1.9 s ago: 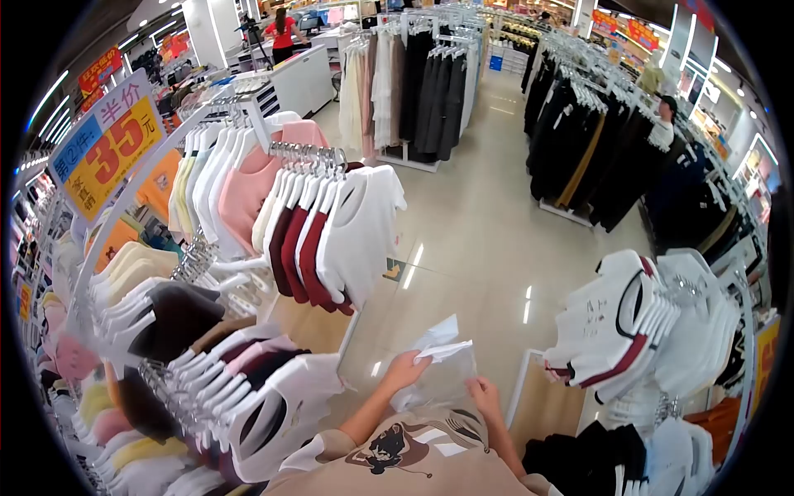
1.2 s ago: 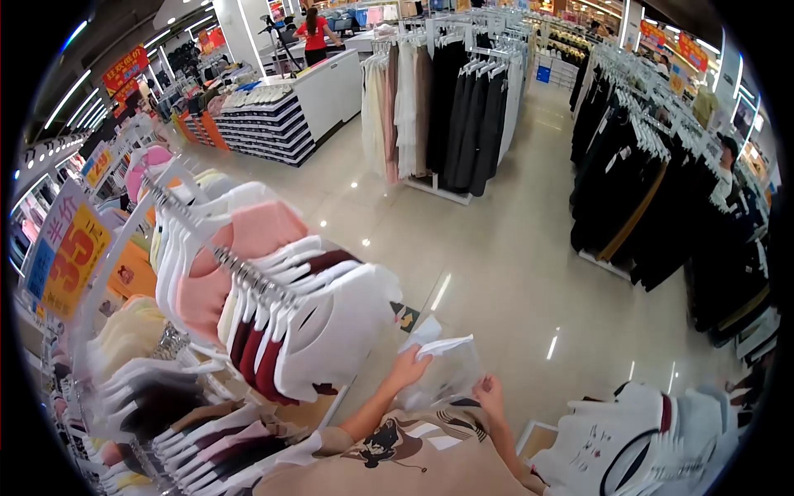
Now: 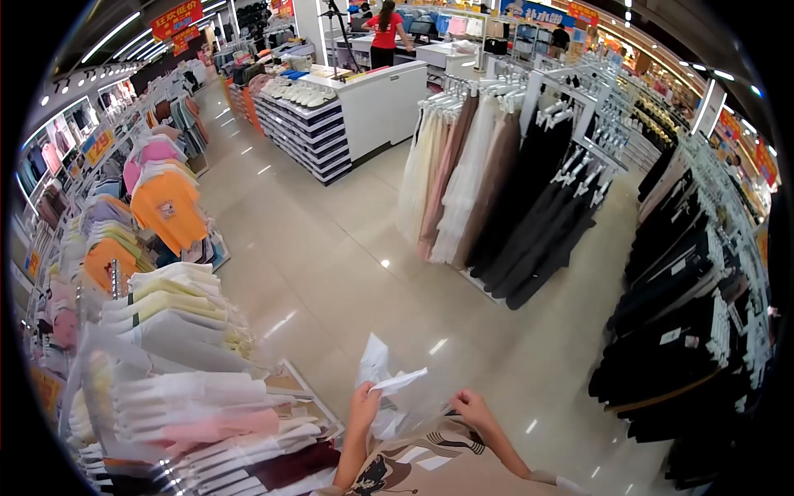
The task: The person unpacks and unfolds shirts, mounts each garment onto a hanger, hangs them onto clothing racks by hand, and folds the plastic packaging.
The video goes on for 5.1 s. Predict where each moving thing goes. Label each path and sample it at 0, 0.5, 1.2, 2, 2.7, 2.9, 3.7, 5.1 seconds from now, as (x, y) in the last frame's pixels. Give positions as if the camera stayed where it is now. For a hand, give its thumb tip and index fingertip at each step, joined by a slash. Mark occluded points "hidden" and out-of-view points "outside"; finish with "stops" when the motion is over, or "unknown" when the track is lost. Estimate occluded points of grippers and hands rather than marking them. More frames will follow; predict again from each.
clear plastic packaging bag with white paper: (397, 389) (360, 323) (343, 229) (274, 188) (206, 209) (199, 220) (148, 270) (162, 240)
left hand: (379, 388)/(381, 390) (347, 321)/(353, 325) (326, 225)/(328, 229) (260, 195)/(259, 194) (196, 204)/(200, 211) (194, 220)/(199, 227) (141, 276)/(151, 277) (158, 252)/(160, 255)
right hand: (452, 401)/(454, 402) (407, 328)/(412, 333) (380, 230)/(382, 237) (288, 186)/(289, 191) (226, 191)/(229, 191) (210, 199)/(213, 198) (147, 248)/(150, 246) (122, 296)/(120, 303)

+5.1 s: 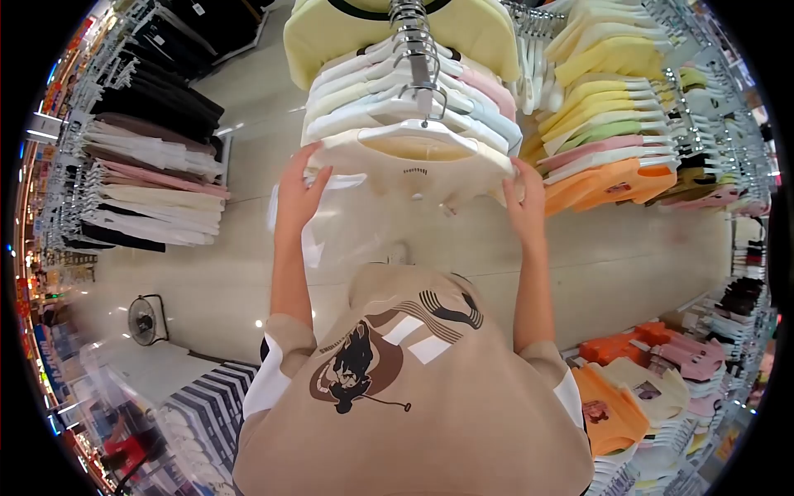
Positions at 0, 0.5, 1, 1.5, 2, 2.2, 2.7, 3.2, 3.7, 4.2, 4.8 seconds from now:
clear plastic packaging bag with white paper: (325, 221) (331, 222) (318, 211) (356, 218) (465, 258) (519, 291) (583, 330) (597, 280) (561, 266) (526, 367) (461, 400)
cream short-sleeved shirt: (412, 186) (411, 184) (416, 197) (437, 249) (500, 285) (537, 315) (571, 360) (592, 314) (598, 263) (547, 289) (491, 317)
left hand: (326, 168)/(317, 146) (320, 168)/(318, 156) (353, 204)/(355, 205) (401, 228)/(403, 233) (492, 325)/(500, 317) (520, 358)/(526, 351) (570, 361)/(576, 355) (607, 315)/(597, 325) (596, 270)/(596, 264) (545, 323)/(537, 318) (471, 357)/(463, 355)
right hand: (512, 180)/(518, 164) (455, 159)/(459, 142) (448, 185)/(454, 174) (461, 253)/(453, 256) (514, 301)/(508, 294) (560, 346)/(557, 336) (594, 385)/(596, 375) (620, 332)/(616, 327) (645, 284)/(641, 281) (626, 304)/(624, 304) (546, 346)/(545, 345)

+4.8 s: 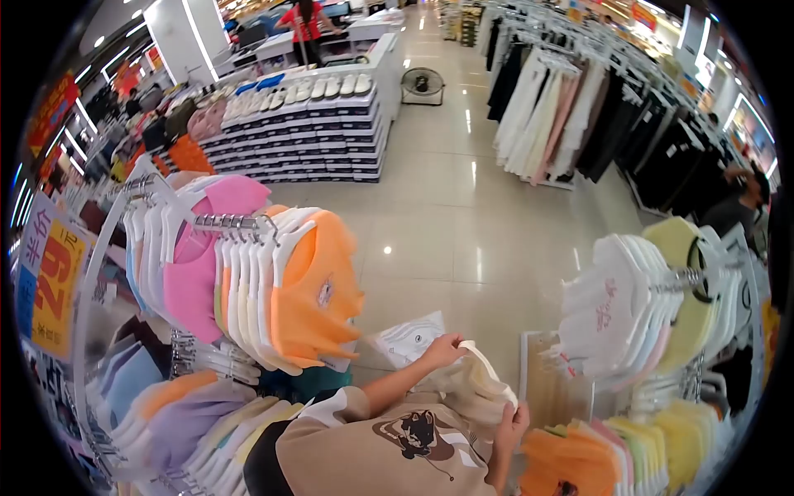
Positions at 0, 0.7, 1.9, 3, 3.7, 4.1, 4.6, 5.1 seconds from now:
clear plastic packaging bag with white paper: (411, 341) (417, 331) (449, 307) (452, 306) (480, 296) (504, 295) (515, 283) (490, 271)
cream short-sleeved shirt: (476, 382) (486, 338) (499, 315) (499, 318) (504, 305) (512, 322) (530, 324) (496, 313)
white plastic hanger with metal hook: (638, 295) (638, 295) (638, 295) (638, 295) (638, 295) (638, 295) (638, 295) (621, 271)
left hand: (467, 351)/(464, 346) (456, 319)/(454, 315) (492, 318)/(494, 323) (499, 324)/(495, 312) (510, 317)/(503, 306) (524, 309)/(526, 314) (529, 301)/(533, 298) (523, 290)/(519, 297)
right hand: (510, 403)/(506, 406) (540, 337)/(542, 341) (538, 304)/(536, 308) (527, 313)/(523, 309) (540, 306)/(538, 303) (538, 329)/(547, 327) (628, 314)/(641, 310) (626, 288)/(629, 284)

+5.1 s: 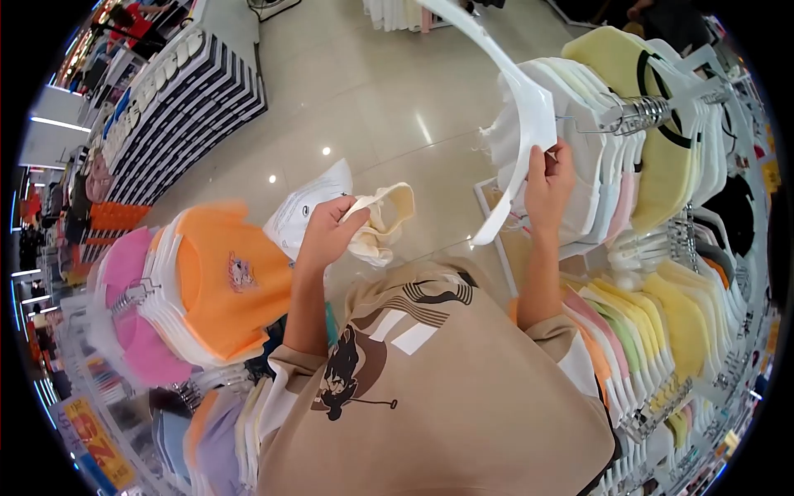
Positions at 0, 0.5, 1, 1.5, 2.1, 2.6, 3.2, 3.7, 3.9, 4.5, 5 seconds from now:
clear plastic packaging bag with white paper: (308, 211) (320, 211) (286, 245) (269, 257) (320, 245) (361, 159) (391, 225) (346, 231) (328, 236) (312, 280) (313, 298)
cream short-sleeved shirt: (382, 221) (376, 232) (375, 227) (395, 230) (407, 232) (478, 199) (527, 153) (524, 164) stops
white plastic hanger with metal hook: (533, 114) (496, 110) (415, 181) (459, 187) (494, 200) (533, 178) (580, 145) (578, 136) stops
left hand: (365, 209)/(366, 219) (349, 221)/(354, 227) (313, 229)/(315, 218) (291, 216)/(290, 218) (314, 202)/(307, 212) (435, 167)/(426, 176) (373, 214)/(372, 218) (343, 215)/(341, 217) (383, 257)/(375, 255) (373, 283)/(367, 288) (359, 311)/(357, 312)
right hand: (536, 148)/(543, 139) (487, 143)/(490, 127) (442, 198)/(437, 182) (486, 201)/(480, 185) (517, 214)/(515, 197) (557, 207)/(563, 190) (587, 184)/(601, 169) (461, 276)/(458, 273) (457, 277)/(456, 271) (388, 278)/(385, 277) (369, 288)/(369, 294)

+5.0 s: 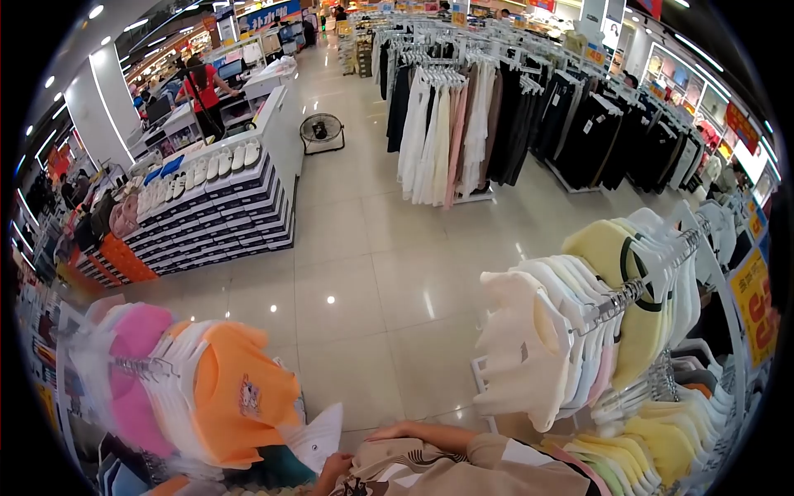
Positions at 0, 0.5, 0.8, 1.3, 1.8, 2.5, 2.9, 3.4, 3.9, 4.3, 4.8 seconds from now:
clear plastic packaging bag with white paper: (315, 438) (305, 450) (309, 448) (313, 472) (312, 468) (309, 471) (314, 465) (313, 459) (318, 462) stops
left hand: (357, 458)/(354, 459) (346, 469)/(353, 465) (350, 476)/(351, 475) (354, 463)/(359, 462) (344, 461)/(354, 461) (349, 464)/(356, 465) (351, 463)/(356, 464) (354, 461)/(357, 461) stops

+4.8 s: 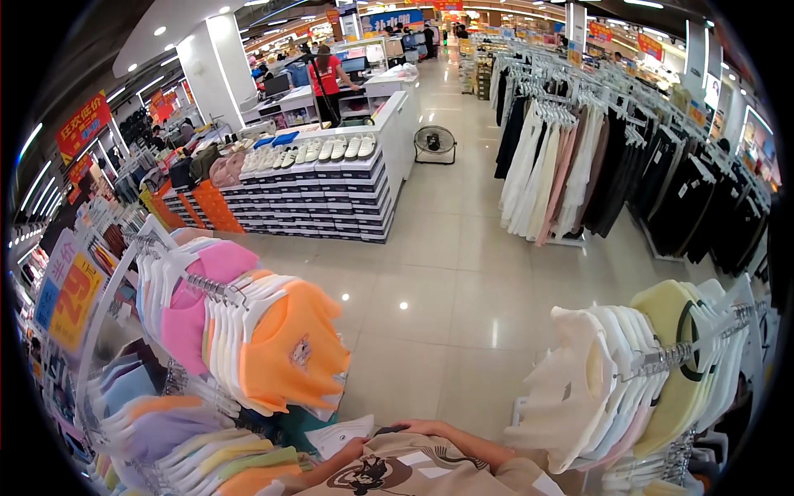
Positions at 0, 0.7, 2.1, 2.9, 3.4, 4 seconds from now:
right hand: (396, 434)/(390, 429) (399, 430)/(397, 429) (378, 432)/(377, 440) (385, 431)/(379, 434) (386, 441)/(378, 435) (389, 442)/(382, 437)

